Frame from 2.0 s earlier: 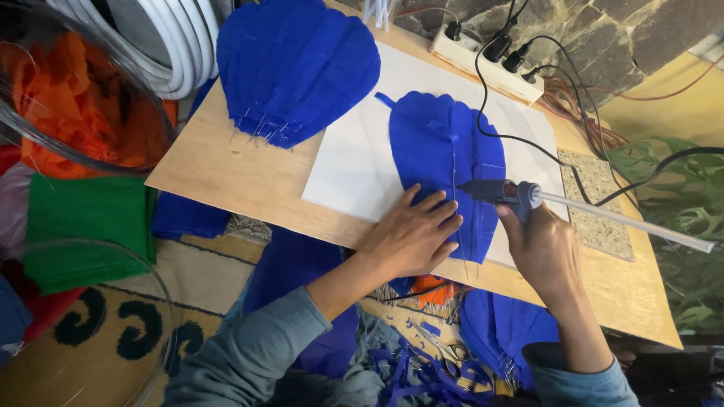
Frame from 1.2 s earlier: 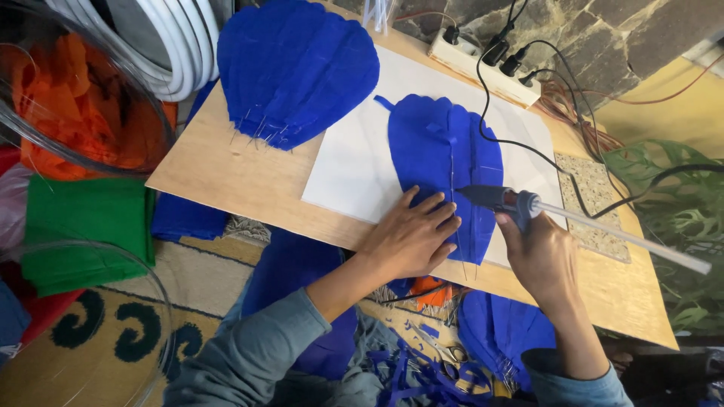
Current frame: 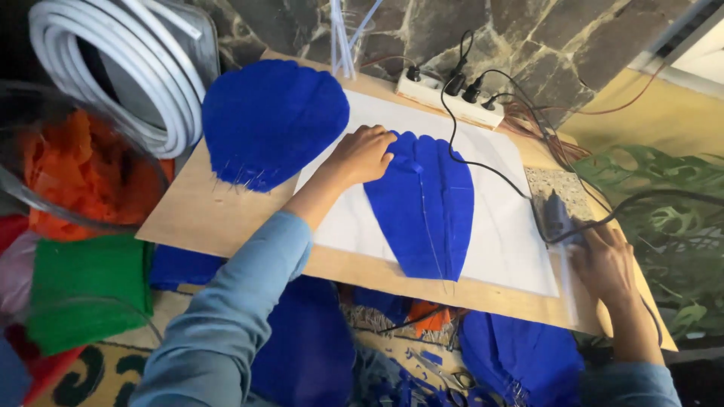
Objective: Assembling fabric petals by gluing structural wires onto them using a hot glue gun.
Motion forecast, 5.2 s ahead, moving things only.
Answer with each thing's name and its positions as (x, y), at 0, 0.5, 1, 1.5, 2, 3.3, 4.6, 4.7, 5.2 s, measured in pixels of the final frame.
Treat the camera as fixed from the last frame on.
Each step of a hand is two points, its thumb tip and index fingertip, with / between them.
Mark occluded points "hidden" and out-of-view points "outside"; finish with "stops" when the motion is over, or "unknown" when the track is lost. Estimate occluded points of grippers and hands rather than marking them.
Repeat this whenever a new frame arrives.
narrow blue fabric strip: (398, 157) (401, 160) (408, 166) (456, 181) (433, 201) (425, 211) (423, 199) stops
left hand: (386, 156)/(391, 140) (396, 158)/(393, 156) (413, 175)/(409, 169) (394, 175)/(413, 166) (399, 177)/(413, 174) (421, 183)/(413, 172) (418, 166)/(406, 150) (418, 163)/(405, 150) (416, 161)/(408, 149)
right hand: (580, 251)/(582, 225) (564, 268)/(562, 243) (415, 178)/(410, 156) (424, 183)/(427, 179) (421, 207)/(420, 200) (418, 224)/(416, 214) (416, 227)/(415, 216) (417, 227)/(414, 217) (423, 233)/(418, 220)

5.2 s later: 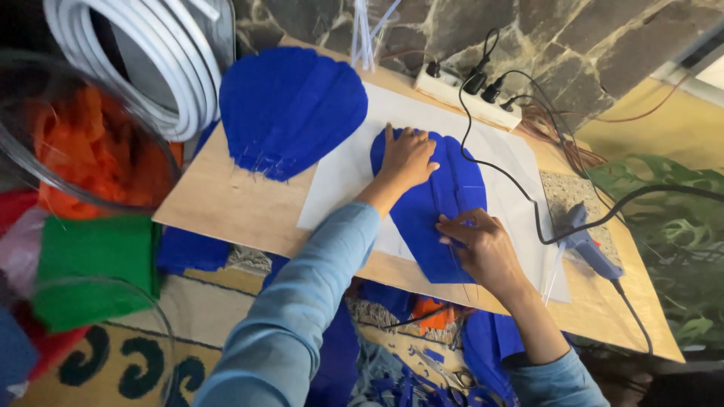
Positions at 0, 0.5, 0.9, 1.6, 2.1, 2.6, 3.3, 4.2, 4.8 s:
blue hot glue gun: (580, 237) (580, 237) (580, 237) (580, 237) (580, 237) (580, 237) (589, 261) (537, 314) (532, 318)
narrow blue fabric strip: (439, 206) (442, 210) (444, 213) (449, 209) (438, 201) (434, 199) (429, 179) (448, 219) (444, 218)
left hand: (435, 166)/(428, 153) (436, 186)/(430, 162) (442, 206)/(438, 187) (441, 214)/(439, 213) (440, 211)/(429, 211) (438, 210)/(426, 216) (431, 190)/(430, 185) (440, 236)/(451, 232) (443, 238)/(442, 240)
right hand: (443, 241)/(439, 228) (440, 241)/(435, 229) (448, 239)/(443, 228) (452, 216)/(458, 215) (454, 293)/(456, 275) (542, 276)/(549, 257) (581, 288)/(600, 265) (530, 332)/(541, 308) (526, 337)/(538, 314)

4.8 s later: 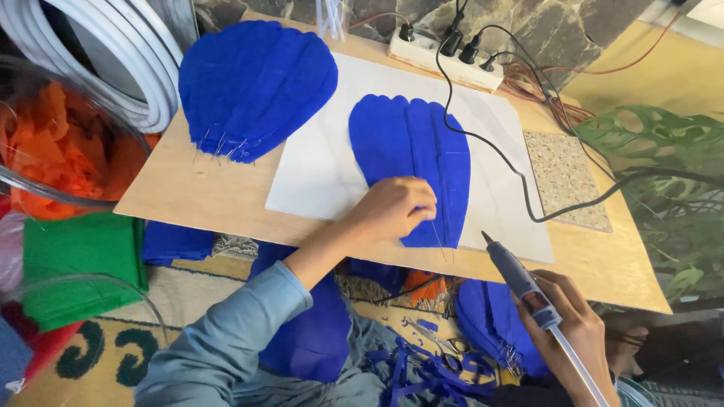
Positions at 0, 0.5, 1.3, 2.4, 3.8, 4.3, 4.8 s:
blue hot glue gun: (524, 287) (512, 279) (479, 217) (468, 209) stops
narrow blue fabric strip: (429, 190) (420, 165) (421, 174) (416, 170) (417, 173) stops
left hand: (429, 211)/(428, 213) (409, 183)/(419, 182) (437, 226)/(424, 184) (436, 231)/(422, 182) stops
right hand: (519, 307)/(531, 283) (507, 298)/(518, 275) (466, 234)/(483, 222) (455, 224)/(482, 226) (456, 223)/(477, 222) (446, 222)/(480, 241) (455, 226)/(476, 217)

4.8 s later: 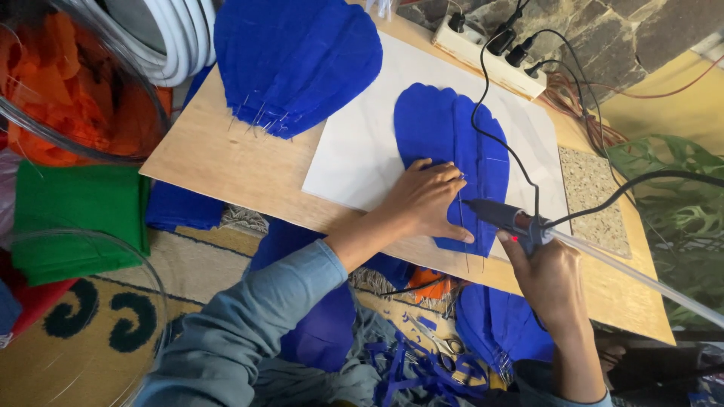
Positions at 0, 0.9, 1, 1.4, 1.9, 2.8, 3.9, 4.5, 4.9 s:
blue hot glue gun: (515, 220) (524, 234) (523, 233) (521, 233) (521, 235) (554, 275) (597, 224) stops
narrow blue fabric strip: (460, 174) (458, 174) (459, 174) (460, 174) (459, 173) (466, 164) (474, 182) (462, 196) (459, 206)
left hand: (467, 237)/(461, 183) (467, 251)/(461, 181) (467, 251)/(460, 181) (467, 251)/(461, 182) (468, 252)/(462, 181) (467, 248)/(470, 165) (459, 237)/(493, 176) (459, 244)/(476, 162) (463, 240)/(461, 176)
right hand: (495, 235)/(515, 228) (515, 248)/(533, 243) (513, 248)/(531, 242) (512, 249)/(530, 239) (511, 250)/(529, 239) (554, 299)/(570, 266) (468, 206)/(476, 170) (465, 205)/(466, 202) (470, 216)/(465, 215)

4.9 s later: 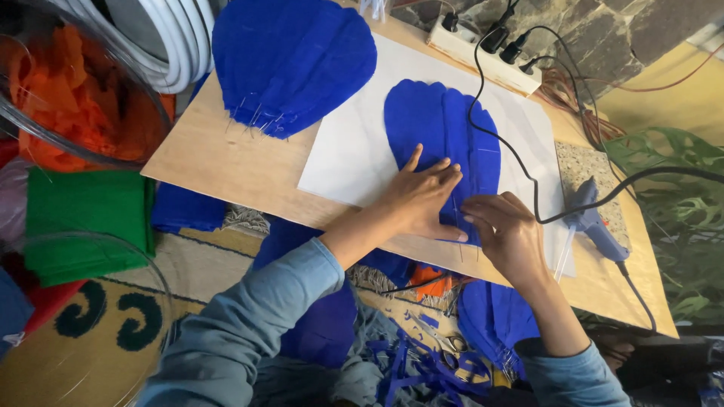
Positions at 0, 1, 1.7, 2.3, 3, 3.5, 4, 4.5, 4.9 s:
blue hot glue gun: (590, 218) (590, 218) (590, 218) (590, 212) (545, 264) (521, 244) stops
left hand: (461, 237)/(458, 174) (454, 233)/(459, 199) (458, 221)/(458, 213) (458, 204)/(457, 207) (457, 207)/(458, 207) (454, 209)/(456, 213) (452, 209)/(451, 220) (452, 208)/(444, 224) (451, 209)/(441, 226)
right hand: (466, 213)/(461, 212) (465, 213)/(461, 217) (470, 217)/(471, 218) (590, 240)/(606, 224) (534, 285)/(552, 269) (510, 259)/(529, 249) (508, 258)/(530, 247) stops

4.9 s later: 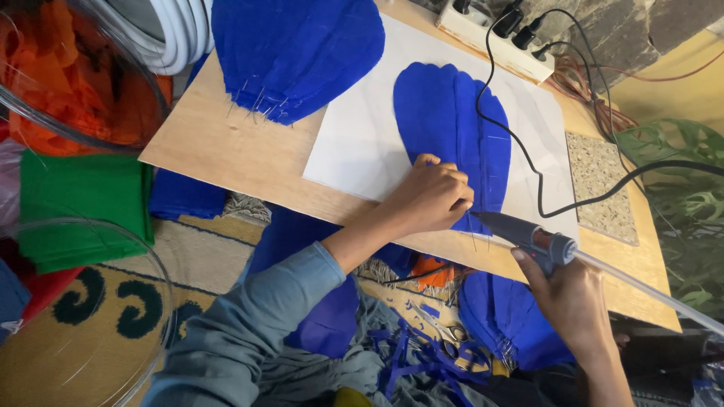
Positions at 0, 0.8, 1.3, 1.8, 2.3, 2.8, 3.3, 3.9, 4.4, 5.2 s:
blue hot glue gun: (533, 239) (525, 265) (590, 266) (600, 208) (613, 215) stops
narrow blue fabric strip: (465, 198) (465, 198) (464, 197) (464, 196) (465, 199) (466, 206) (472, 184) stops
blue fabric scrap strip: hidden hidden hidden hidden hidden hidden hidden (487, 371) (446, 337) (418, 324)
left hand: (459, 200)/(448, 217) (458, 201)/(451, 216) (458, 204)/(455, 213) (460, 202)/(463, 207) (458, 205)/(460, 206) (444, 205)/(462, 204) (441, 210)/(464, 207) (458, 209)/(469, 203) (455, 327)/(461, 324) (416, 337)/(412, 318)
right hand: (519, 252)/(544, 244) (517, 283)/(522, 276) (583, 291)/(604, 270) (602, 243)/(616, 217) (486, 219)/(478, 208) (485, 217)/(473, 217) (558, 307)/(544, 284) (510, 369)/(500, 348) (449, 320)/(447, 315) (426, 338)/(424, 331)

